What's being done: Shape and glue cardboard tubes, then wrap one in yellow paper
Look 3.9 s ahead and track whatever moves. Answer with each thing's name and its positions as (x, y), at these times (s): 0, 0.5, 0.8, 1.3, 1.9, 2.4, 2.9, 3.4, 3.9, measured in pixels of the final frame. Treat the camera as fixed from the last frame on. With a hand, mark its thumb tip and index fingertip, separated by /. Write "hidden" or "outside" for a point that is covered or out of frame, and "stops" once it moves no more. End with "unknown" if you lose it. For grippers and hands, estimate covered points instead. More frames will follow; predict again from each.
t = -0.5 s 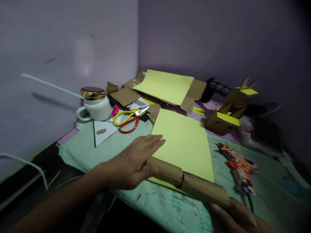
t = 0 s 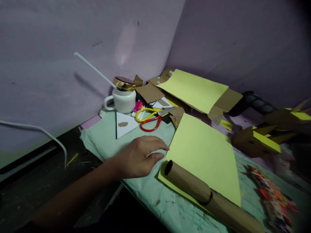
short brown cardboard tube: hidden (228, 211) (227, 210) (225, 210) (226, 210) (225, 209) (232, 209) (232, 209) (227, 197)
long brown cardboard tube: (188, 182) (195, 183) (199, 185) (197, 184) (196, 184) (199, 184) (201, 185) (201, 184) (202, 178)
left hand: (160, 153)/(168, 152) (181, 179)/(193, 172) (182, 179)/(196, 178) (177, 178)/(196, 177) (175, 184)/(195, 183) (182, 181)/(195, 183) (185, 182)/(196, 183) (184, 183)/(195, 183) (189, 178)/(199, 176)

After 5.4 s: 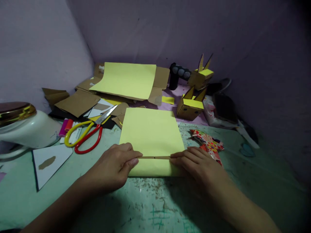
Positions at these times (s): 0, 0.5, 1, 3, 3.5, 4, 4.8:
short brown cardboard tube: (168, 158) (167, 158) (174, 175) hidden hidden (181, 183) (179, 184)
long brown cardboard tube: (145, 157) (144, 157) (135, 175) (91, 149) stops
left hand: (135, 159)/(144, 160) (134, 159)/(143, 159) (127, 182)/(135, 164) unknown
right hand: (182, 165)/(170, 166) (175, 170)/(170, 165) (186, 183)/(176, 183) (179, 197)/(190, 208) (194, 203)/(196, 211) (198, 199)/(196, 201) (197, 191)/(198, 201)

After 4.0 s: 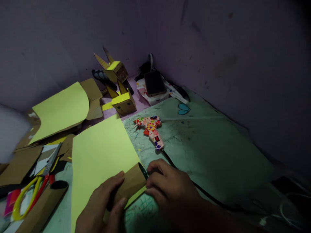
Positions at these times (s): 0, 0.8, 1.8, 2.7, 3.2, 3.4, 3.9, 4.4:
left hand: (122, 197)/(121, 178) (126, 214)/(119, 180) (96, 208)/(104, 216) (102, 214)/(104, 204) (110, 203)/(111, 215) (110, 202)/(112, 214) (111, 202)/(113, 214) (110, 209)/(114, 221)
right hand: (151, 186)/(148, 189) (142, 182)/(146, 190) (148, 185)/(144, 192) (151, 183)/(149, 193) (149, 183)/(149, 192) (147, 189)/(148, 191) (148, 186)/(153, 182) (147, 187)/(154, 182)

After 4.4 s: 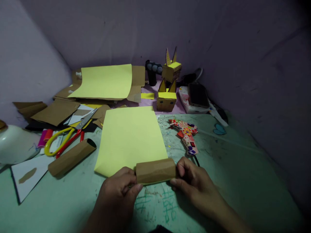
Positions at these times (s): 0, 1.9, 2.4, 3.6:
left hand: (135, 182)/(137, 193) (128, 152)/(131, 150) (129, 188)/(133, 175) (134, 180)/(141, 168)
right hand: (173, 179)/(183, 178) (171, 177)/(182, 176) (172, 178)/(183, 177) (180, 178)/(180, 171)

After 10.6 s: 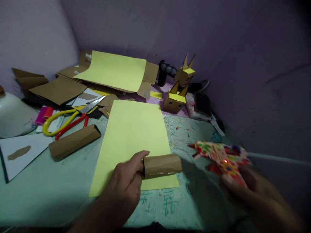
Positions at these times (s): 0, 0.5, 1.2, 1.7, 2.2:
colorful patterned glue gun: (197, 162) (196, 140) (199, 140) stops
left hand: (134, 173)/(148, 154) (127, 166)/(141, 148) (141, 156)/(148, 152) (141, 154)/(149, 156) unknown

